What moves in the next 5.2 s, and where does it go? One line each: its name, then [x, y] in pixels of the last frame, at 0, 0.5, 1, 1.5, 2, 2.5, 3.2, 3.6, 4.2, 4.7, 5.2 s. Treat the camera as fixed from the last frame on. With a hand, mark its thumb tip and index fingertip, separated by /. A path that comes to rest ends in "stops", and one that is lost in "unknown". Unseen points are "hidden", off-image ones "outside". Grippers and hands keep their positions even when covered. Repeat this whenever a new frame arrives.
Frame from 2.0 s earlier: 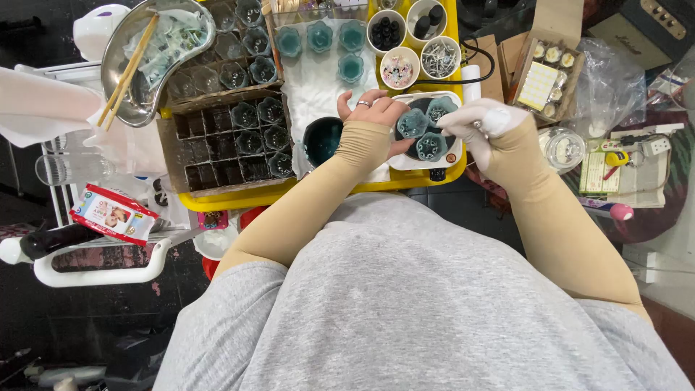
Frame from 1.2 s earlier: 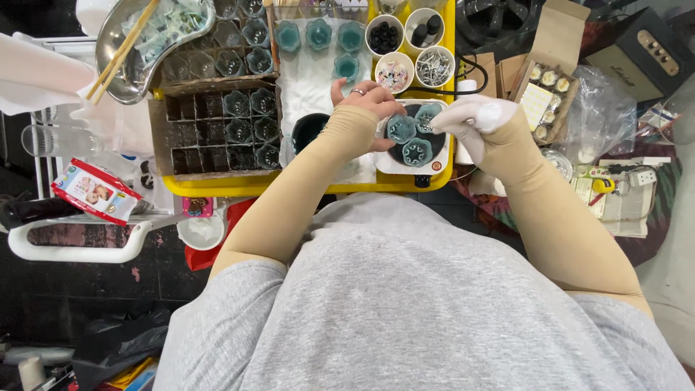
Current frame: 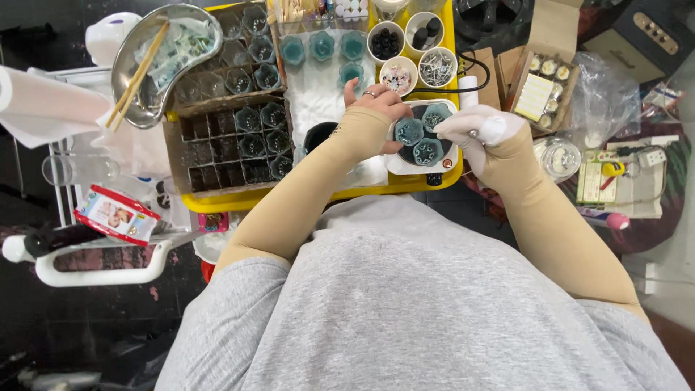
thin metal stirring tool: [454, 134] [447, 136] [442, 141] [439, 140] [446, 137] [447, 138] [437, 142] [438, 143] [438, 143] [434, 145] [439, 141]
right hand: [450, 133]/[442, 128] [444, 138]/[437, 133] [441, 144]/[432, 139] [435, 141]/[428, 140] [448, 134]/[436, 133] [443, 135]/[438, 135] [435, 143]/[427, 140] [439, 146]/[429, 141] [444, 147]/[428, 143] [433, 147]/[426, 145] [435, 141]/[430, 138]

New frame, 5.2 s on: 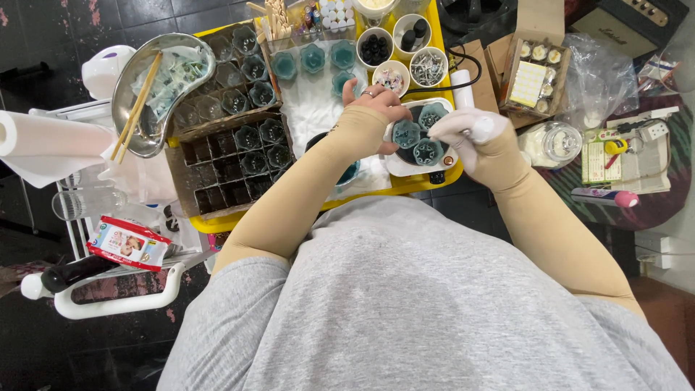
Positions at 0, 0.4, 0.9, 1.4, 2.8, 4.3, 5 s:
left hand: [388, 154]/[406, 124] [388, 154]/[407, 124] [387, 154]/[406, 126] [385, 154]/[403, 126] [375, 154]/[400, 130] [372, 154]/[401, 130] [393, 159]/[391, 127]
right hand: [442, 134]/[437, 132] [439, 139]/[433, 139] [437, 141]/[431, 136] [446, 141]/[431, 137] [432, 137]/[427, 135] [434, 144]/[424, 141] [435, 131]/[432, 129]

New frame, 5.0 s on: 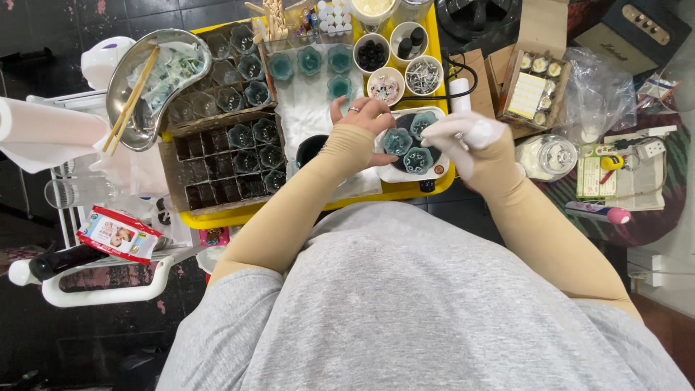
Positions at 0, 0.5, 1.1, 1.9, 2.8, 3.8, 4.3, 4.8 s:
thin metal stirring tool: [438, 138] [444, 135] [424, 142] [436, 142] [426, 132] [436, 130] [436, 133] [450, 123]
left hand: [389, 163]/[389, 132] [393, 162]/[389, 128] [393, 160]/[388, 127] [395, 161]/[389, 125] [397, 155]/[384, 126] [399, 156]/[390, 124] [403, 154]/[392, 122] [399, 145]/[386, 115]
right hand: [431, 138]/[428, 136] [442, 133]/[437, 134] [424, 145]/[417, 140] [434, 141]/[428, 140] [421, 134]/[419, 130] [432, 132]/[427, 127] [434, 137]/[429, 131] [471, 123]/[469, 126]

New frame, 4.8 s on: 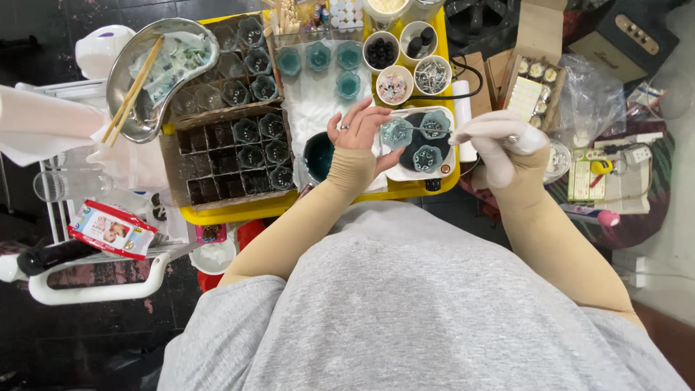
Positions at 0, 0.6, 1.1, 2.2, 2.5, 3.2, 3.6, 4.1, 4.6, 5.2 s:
teal flower-shaped candle cup: [396, 134] [371, 156] [326, 155] [311, 157] [311, 158] [313, 159] stops
thin metal stirring tool: [454, 133] [446, 152] [388, 173] [360, 185] [352, 181] [349, 182] [346, 182] [350, 185] [356, 182] [357, 182]
left hand: [400, 151]/[389, 121] [380, 167]/[359, 151] [330, 168]/[309, 152] [309, 175]/[302, 151] [308, 177]/[300, 153] [310, 177]/[303, 151] [310, 173]/[305, 151] stops
right hand: [474, 134]/[473, 137] [482, 153]/[481, 150] [416, 182]/[419, 184] [378, 195]/[374, 192] [367, 187]/[359, 185] [365, 190]/[355, 187] [355, 193]/[349, 189] [366, 195]/[358, 194] [374, 195]/[359, 191] [375, 197]/[362, 192]

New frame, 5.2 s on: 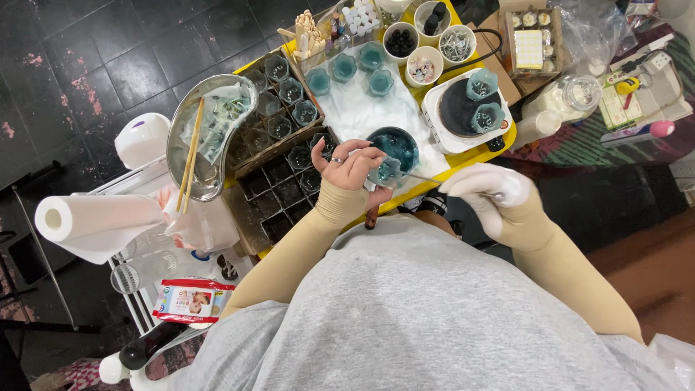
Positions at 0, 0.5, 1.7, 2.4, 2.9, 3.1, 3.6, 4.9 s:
thin metal stirring tool: [443, 184] [432, 183] [448, 178] [458, 153] [455, 162] [451, 163] [461, 161] [461, 173]
left hand: [384, 186]/[376, 168] [387, 182]/[378, 163] [388, 181]/[379, 161] [391, 185]/[383, 163] [389, 182]/[381, 159] [388, 177]/[378, 158] [387, 177]/[378, 156] [396, 177]/[383, 154]
right hand: [465, 192]/[454, 191] [456, 199]/[438, 192] [468, 183]/[461, 183] [488, 144]/[485, 145] [479, 153]/[475, 156] [473, 158]/[467, 163] [484, 158]/[483, 164] [481, 177]/[483, 179]

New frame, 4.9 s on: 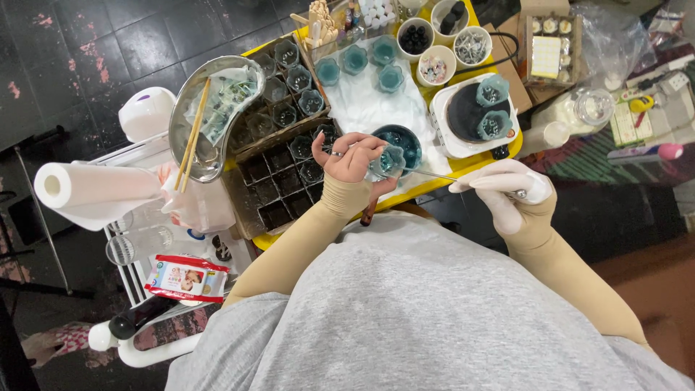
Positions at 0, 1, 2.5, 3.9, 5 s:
teal flower-shaped candle cup: [388, 162] [389, 162] [392, 169] [389, 168] [374, 167]
thin metal stirring tool: [456, 180] [450, 158] [457, 159] [454, 146] [438, 143]
left hand: [392, 179]/[381, 155] [395, 173]/[381, 157] [399, 185]/[387, 161] [395, 184]/[385, 159] [367, 182]/[364, 155]
right hand: [476, 186]/[477, 188] [468, 160]/[467, 160] [479, 157]/[479, 159] [475, 142]/[478, 146] [458, 137]/[454, 139]

